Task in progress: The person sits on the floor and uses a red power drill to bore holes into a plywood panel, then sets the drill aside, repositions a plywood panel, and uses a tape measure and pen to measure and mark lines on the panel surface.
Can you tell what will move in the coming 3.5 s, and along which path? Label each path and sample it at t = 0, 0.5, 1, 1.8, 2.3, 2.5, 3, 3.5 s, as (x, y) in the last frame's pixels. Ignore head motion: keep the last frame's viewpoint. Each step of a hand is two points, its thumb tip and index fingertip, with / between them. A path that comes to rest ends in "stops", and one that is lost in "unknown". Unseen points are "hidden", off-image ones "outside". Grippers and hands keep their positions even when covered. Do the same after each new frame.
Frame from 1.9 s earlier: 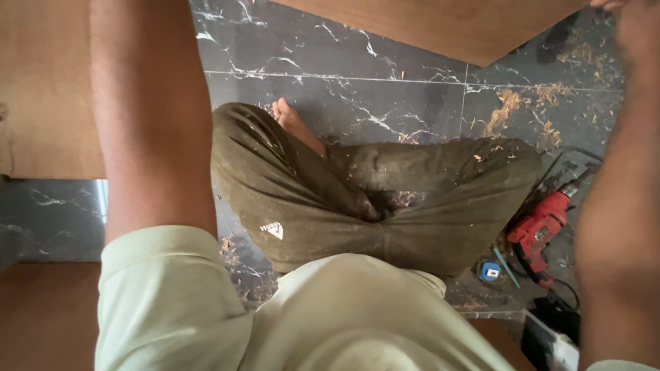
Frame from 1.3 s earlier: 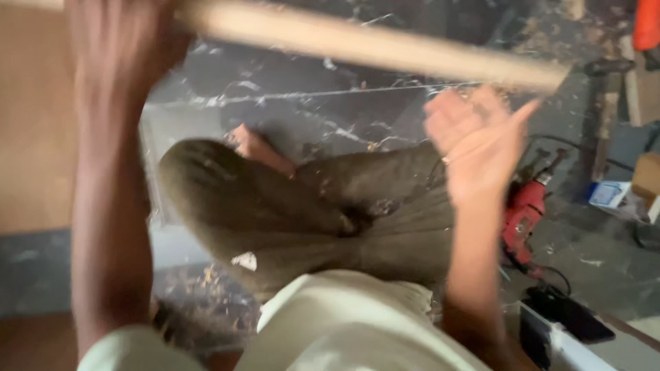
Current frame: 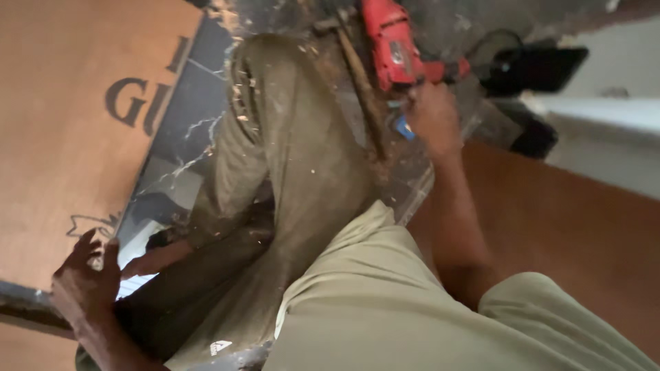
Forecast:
blue and white tape measure: (405, 127) (399, 142) (260, 183) (198, 138) (98, 190) (109, 192) (113, 190) (115, 192)
light blue pen: (415, 100) (415, 100) (415, 100) (237, 70) outside outside outside outside
left hand: (116, 243)/(97, 233) (277, 185)/(268, 172) (257, 174)/(271, 161) (255, 146)/(178, 105) (123, 180)/(115, 180) (135, 190)/(124, 181) (125, 170)/(116, 169) (128, 172)/(120, 167)
right hand: (396, 98)/(401, 91) (392, 139)/(406, 129) (425, 117)/(421, 100) (239, 109)/(229, 83) outside unknown

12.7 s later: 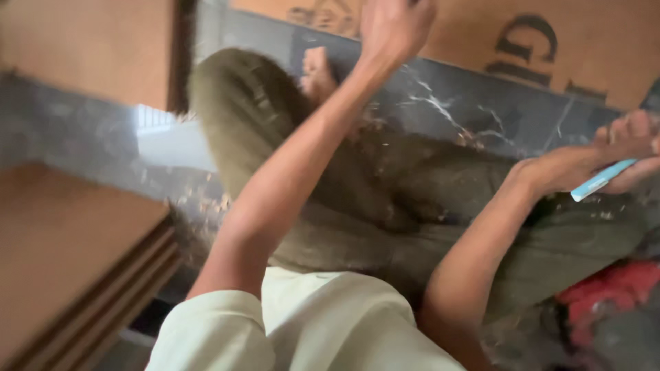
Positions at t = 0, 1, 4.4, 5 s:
blue and white tape measure: hidden (468, 61) (449, 52) (395, 68)
light blue pen: (602, 179) (477, 73) (440, 5) (433, 124)
right hand: (656, 144)/(649, 115) (452, 54)/(463, 53) outside/(398, 0) (405, 90)/(407, 81)

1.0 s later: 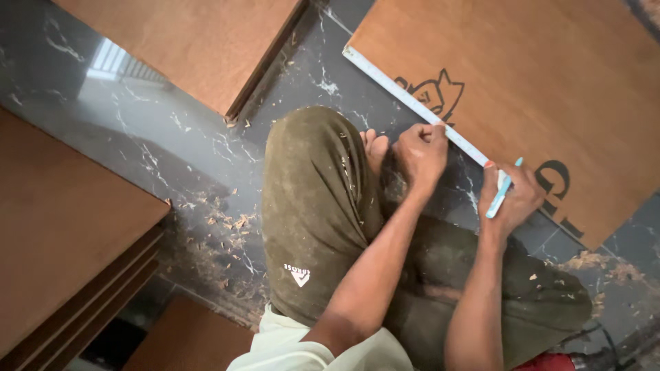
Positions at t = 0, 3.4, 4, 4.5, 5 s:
blue and white tape measure: (502, 179) (493, 168) (449, 163) (392, 76) (388, 105)
light blue pen: (503, 190) (499, 130) (470, 223) (528, 231) (497, 104)
left hand: (440, 123)/(436, 132) (454, 141)/(448, 146) (451, 155)/(455, 149) (390, 83)/(385, 71) (383, 106)/(382, 104)
right hand: (489, 166)/(496, 169) (470, 102)/(464, 108) (462, 190)/(460, 180) (527, 191)/(519, 179) (464, 82)/(443, 79)

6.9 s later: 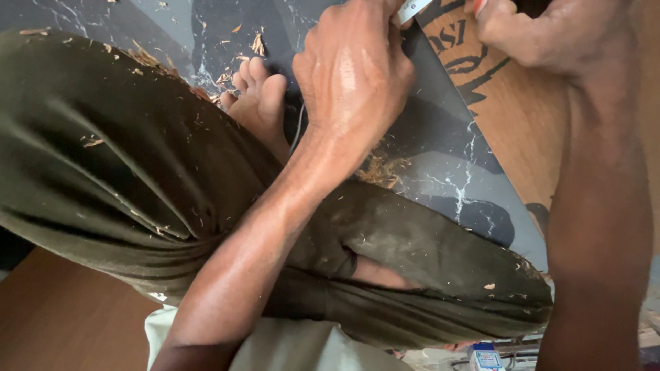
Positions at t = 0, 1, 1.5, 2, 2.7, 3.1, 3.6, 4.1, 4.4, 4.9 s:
blue and white tape measure: (400, 16) (400, 17) (401, 16) hidden hidden hidden hidden hidden (452, 342) (413, 289)
light blue pen: hidden hidden hidden (504, 3) (567, 18) (560, 21) outside (438, 159) outside (411, 337)
left hand: (391, 25)/(395, 10) (390, 22)/(395, 13) (389, 24)/(394, 14) (371, 3)/(366, 6) (274, 88)/(264, 72) (282, 97)/(260, 72) (272, 107)/(257, 84) unknown
right hand: (500, 3)/(495, 13) (498, 5)/(494, 20) (493, 7)/(501, 27) (487, 11)/(484, 13) (491, 16)/(485, 13) (493, 16)/(488, 8) (492, 22)/(492, 2) (396, 141)/(395, 95) outside/(471, 353) (428, 325)/(438, 325)

